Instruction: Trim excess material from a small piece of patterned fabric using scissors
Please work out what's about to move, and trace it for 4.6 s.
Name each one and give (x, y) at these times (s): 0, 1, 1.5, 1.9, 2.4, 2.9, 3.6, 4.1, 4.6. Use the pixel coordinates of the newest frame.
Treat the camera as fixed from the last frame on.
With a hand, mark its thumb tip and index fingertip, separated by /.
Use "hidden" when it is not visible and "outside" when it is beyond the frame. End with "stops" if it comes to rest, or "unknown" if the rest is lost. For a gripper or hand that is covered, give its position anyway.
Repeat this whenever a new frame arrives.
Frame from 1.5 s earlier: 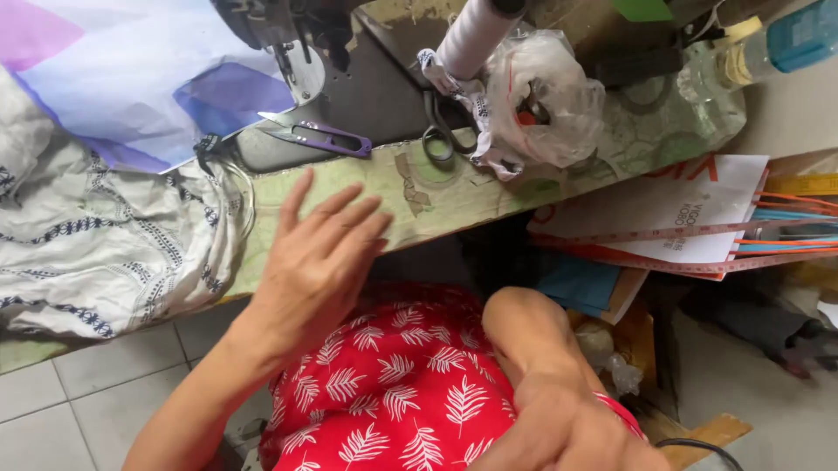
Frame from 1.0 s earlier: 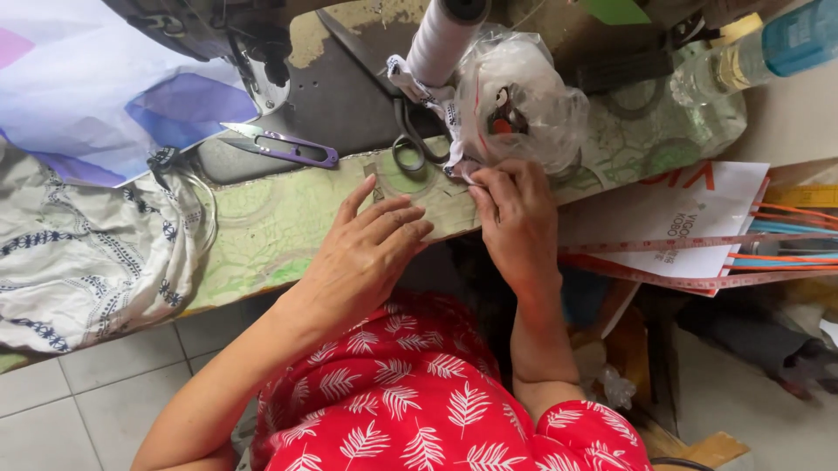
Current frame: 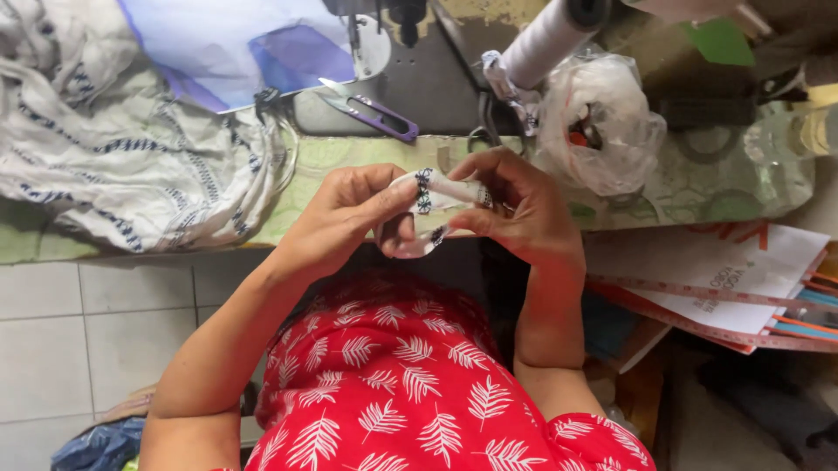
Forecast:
small white fabric piece with navy pattern: (433, 203) (297, 216) (267, 183) (265, 188) (269, 194) (275, 206) (279, 207) stops
purple thread snips: (372, 111) (372, 111) (367, 123) (377, 173) (345, 174) (349, 168) (385, 143) (320, 195) (320, 197)
left hand: (417, 189)/(424, 209) (302, 232)/(320, 189) (272, 200)/(251, 146) (275, 202)/(246, 150) (256, 195)/(248, 149) (260, 199)/(253, 193) (251, 189)/(275, 185) stops
right hand: (445, 215)/(455, 172) (431, 149)/(434, 136) (376, 136)/(356, 119) (367, 172)/(359, 166) (273, 180)/(273, 133) (286, 178)/(288, 186) (330, 154)/(332, 127) (283, 210)/(286, 189) (282, 206)/(284, 189)

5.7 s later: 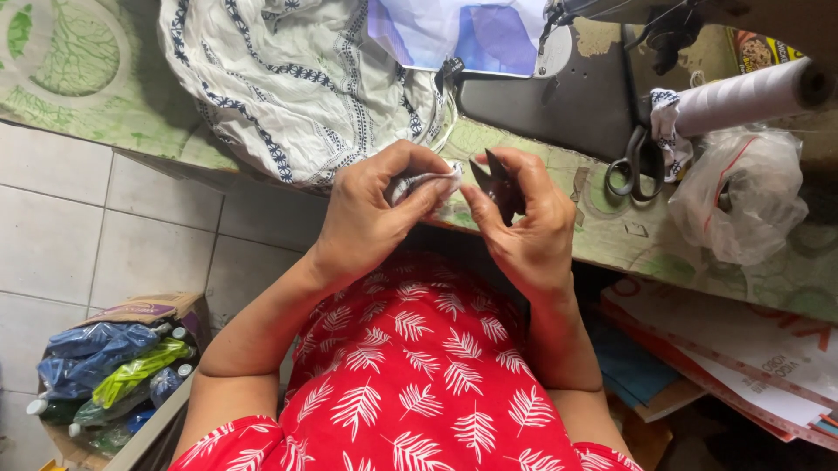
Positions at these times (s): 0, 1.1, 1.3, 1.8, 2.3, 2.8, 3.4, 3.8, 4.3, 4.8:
small white fabric piece with navy pattern: (426, 184) (444, 168) (444, 168) (451, 174) (435, 119) (465, 153) (434, 97) (440, 87) stops
purple thread snips: (498, 183) (516, 167) (517, 166) (534, 161) (521, 159) (524, 130) (526, 63) (507, 72) (496, 72) (497, 74)
left hand: (447, 181)/(449, 170) (434, 192)/(429, 204) (435, 195)/(431, 206) (454, 223)/(432, 184) (455, 140)/(394, 30) (447, 133)/(446, 79) (460, 69)/(466, 64) (451, 38)/(459, 44) (454, 40)/(464, 39) (454, 47)/(460, 40)
right hand: (467, 179)/(483, 160) (471, 172)/(486, 155) (471, 172)/(489, 155) (489, 163)/(508, 147) (472, 154)/(481, 120) (463, 138)/(459, 126) (473, 73)/(481, 62) (476, 72)/(490, 51) (471, 72)/(484, 57) (468, 74)/(479, 57)

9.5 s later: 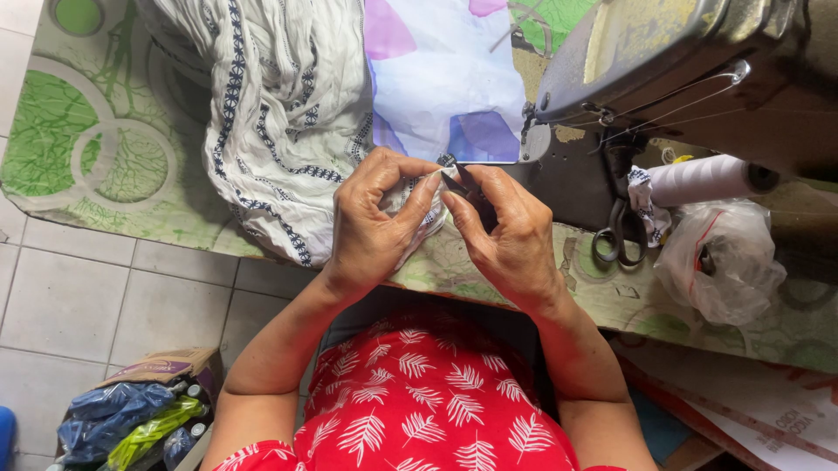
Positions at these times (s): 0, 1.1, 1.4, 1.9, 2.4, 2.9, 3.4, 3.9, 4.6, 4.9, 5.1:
left hand: (435, 176)/(439, 168) (434, 181)/(438, 174) (436, 180)/(440, 175) (432, 181)/(435, 175) (434, 182)/(437, 175) (432, 185)/(437, 178) (434, 185)/(439, 181) (424, 180)/(430, 180) stops

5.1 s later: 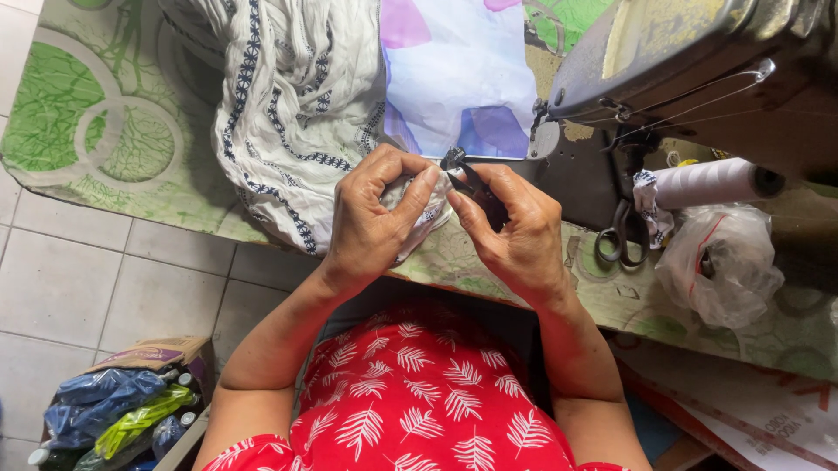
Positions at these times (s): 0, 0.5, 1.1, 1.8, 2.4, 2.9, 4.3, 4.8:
small white fabric piece with navy pattern: (424, 205) (424, 205) (423, 204) (424, 200) (422, 213) (433, 219) (460, 262) (464, 258)
purple thread snips: (478, 191) (475, 191) (478, 192) (478, 179) (504, 196) (505, 212) (531, 247) (535, 244)
left hand: (432, 170)/(438, 173) (436, 172)/(439, 174) (438, 174)/(441, 176) (443, 194)/(432, 190) (442, 216)/(439, 204) (457, 222)/(452, 212) (484, 262)/(481, 251) (495, 263)/(493, 258)
right hand: (452, 191)/(460, 176) (450, 192)/(458, 177) (451, 191)/(458, 176) (460, 190)/(461, 185) (462, 202)/(468, 182) (469, 203)/(472, 204) (499, 237)/(496, 235) (498, 248)/(498, 250)

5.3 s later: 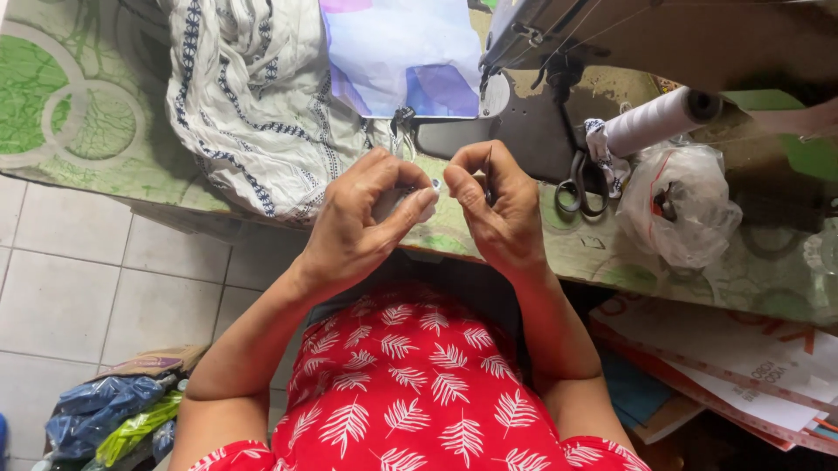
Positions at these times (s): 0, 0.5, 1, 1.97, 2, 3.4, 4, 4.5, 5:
small white fabric piece with navy pattern: (409, 200) (405, 204) (437, 192) (415, 226) (414, 226) (416, 199) (418, 198) (420, 197) (419, 206)
purple thread snips: (490, 181) (483, 188) (457, 209) (477, 200) (477, 200) (458, 221) (452, 235) (449, 233) (468, 231)
left hand: (428, 191)/(428, 189) (430, 201)/(432, 190) (432, 200)/(437, 204) (415, 207)/(418, 207) (415, 207)/(419, 206) (408, 212)/(406, 208) (406, 213)/(410, 210) (409, 215)/(411, 213) (410, 222)/(412, 218)
right hand: (455, 166)/(457, 168) (441, 194)/(444, 184) (445, 194)/(454, 196) (437, 217)/(436, 210) (437, 218)/(436, 211) (417, 215)/(419, 206) (420, 216)/(422, 210) (426, 216)/(422, 212) (434, 224)/(433, 220)

